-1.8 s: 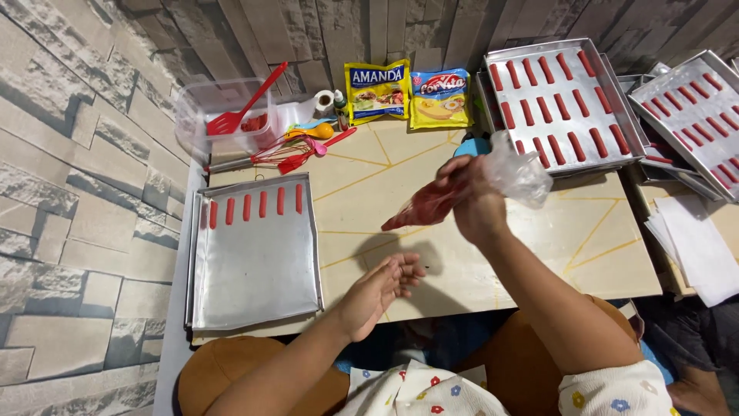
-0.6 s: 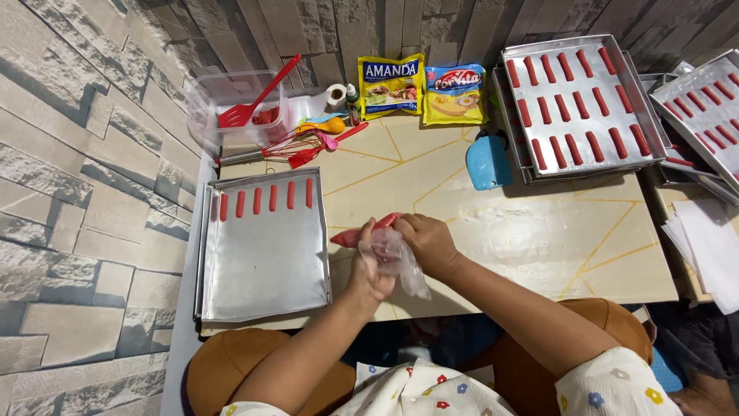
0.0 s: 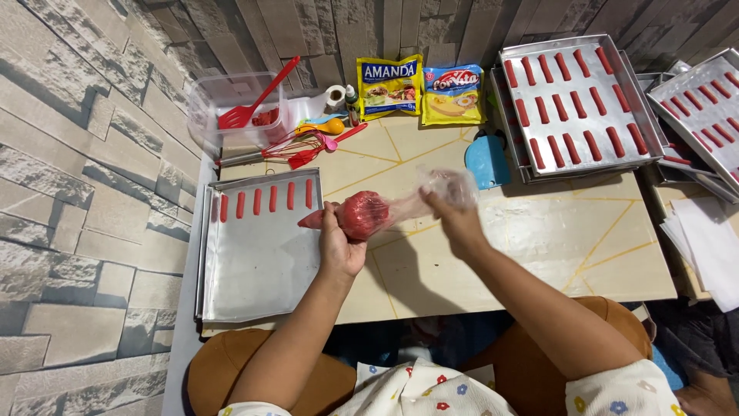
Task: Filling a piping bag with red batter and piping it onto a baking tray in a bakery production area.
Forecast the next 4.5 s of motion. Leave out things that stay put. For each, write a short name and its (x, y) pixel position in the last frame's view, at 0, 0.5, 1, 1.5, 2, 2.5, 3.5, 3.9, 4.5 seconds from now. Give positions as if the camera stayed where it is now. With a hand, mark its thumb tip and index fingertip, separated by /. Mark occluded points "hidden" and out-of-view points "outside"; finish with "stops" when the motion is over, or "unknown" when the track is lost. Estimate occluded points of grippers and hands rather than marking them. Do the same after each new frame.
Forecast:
piping bag of red batter: (360, 215) (363, 220) (367, 227) (372, 229) (363, 220) (375, 229) (377, 248) (376, 251) (378, 233)
left hand: (325, 199)/(338, 208) (327, 198)/(343, 209) (335, 209)/(352, 217) (358, 210)/(361, 215) (360, 204)/(336, 193) (394, 220)/(369, 202) (393, 247)/(381, 216) (390, 242)/(383, 235) (379, 222)/(384, 203)
right hand: (418, 182)/(432, 190) (416, 226)/(416, 227) (391, 240)/(396, 246) (382, 244)/(393, 252) (417, 217)/(414, 225) (402, 256)/(405, 198) (393, 285)/(392, 291) (390, 286)/(389, 293) (393, 268)/(394, 279)

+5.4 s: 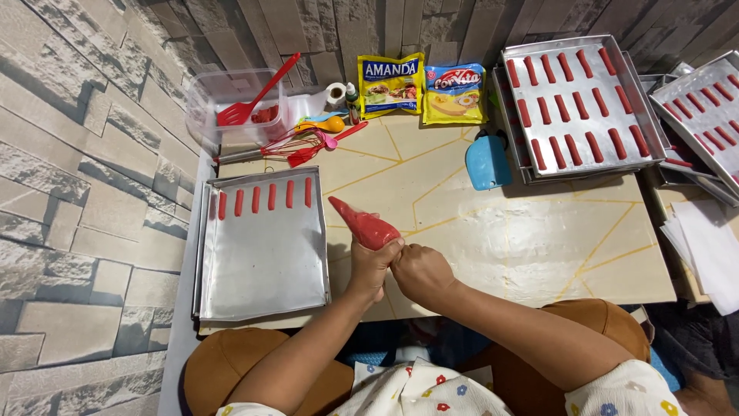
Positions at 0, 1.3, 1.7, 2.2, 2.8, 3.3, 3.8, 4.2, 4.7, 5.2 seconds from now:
piping bag of red batter: (372, 229) (349, 219) (358, 227) (360, 222) (353, 218) (362, 223) (363, 230) (364, 230) (351, 226) (365, 229)
left hand: (406, 242)/(377, 218) (366, 206)/(344, 202) (374, 218)/(368, 218) (379, 215)/(363, 210) (354, 199)/(337, 199) (363, 208)/(349, 196) (375, 217)/(357, 210) (379, 221)/(361, 212) (352, 205)/(338, 202) (379, 215)/(360, 209)
right hand: (403, 262)/(404, 258) (385, 250)/(396, 246) (383, 252)/(387, 254) (394, 244)/(394, 248) (393, 243)/(393, 218) (386, 251)/(401, 253) (380, 254)/(400, 265) (381, 251)/(398, 261) (384, 240)/(391, 256) (384, 258)/(404, 261)

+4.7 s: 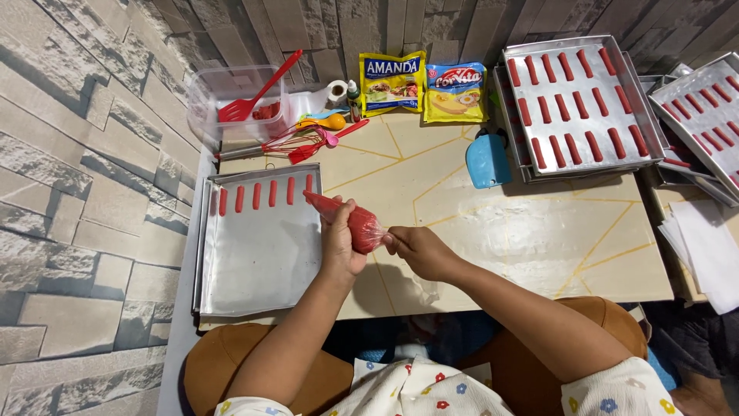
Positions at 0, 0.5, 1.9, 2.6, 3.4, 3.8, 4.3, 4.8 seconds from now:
left hand: (353, 201)/(339, 198) (380, 211)/(361, 205) (367, 204)/(339, 196) (392, 226)/(360, 199) (388, 218)/(351, 202) (384, 225)/(362, 200) (387, 219)/(353, 192) (393, 217)/(354, 205)
right hand: (384, 235)/(391, 252) (384, 254)/(404, 258) (387, 248)/(395, 233) (384, 244)/(383, 253) (391, 252)/(389, 246) (378, 245)/(389, 258) (383, 233)/(386, 246) (396, 243)/(396, 236)

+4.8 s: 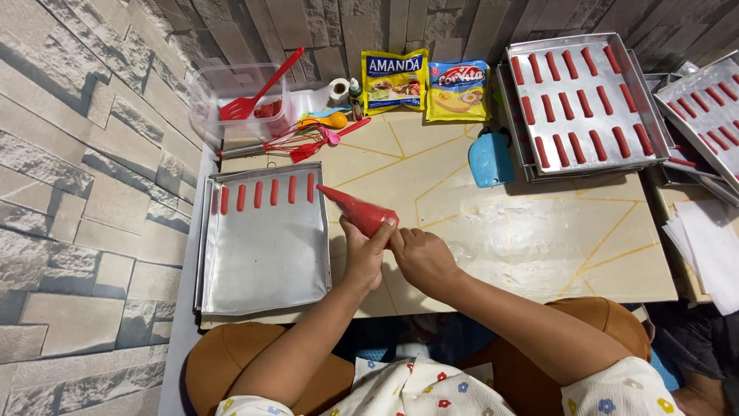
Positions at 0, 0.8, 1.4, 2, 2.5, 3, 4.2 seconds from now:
piping bag of red batter: (366, 216) (372, 212) (436, 215) (473, 197) (475, 194) (508, 175) (466, 189)
metal baking tray with six batter strips: (266, 238) (266, 238) (266, 238) (274, 240) (274, 236) (305, 224) (433, 215)
left hand: (394, 218)/(356, 205) (393, 218)/(363, 201) (341, 210)/(349, 194) (220, 215)/(211, 213) (215, 216)/(202, 208) (234, 201)/(237, 184) (378, 238)/(377, 221)
right hand: (397, 244)/(398, 237) (393, 235)/(389, 244) (413, 237)/(412, 213) (450, 209)/(453, 205) (449, 205)/(455, 204) (481, 186)/(484, 188) (446, 214)/(453, 198)

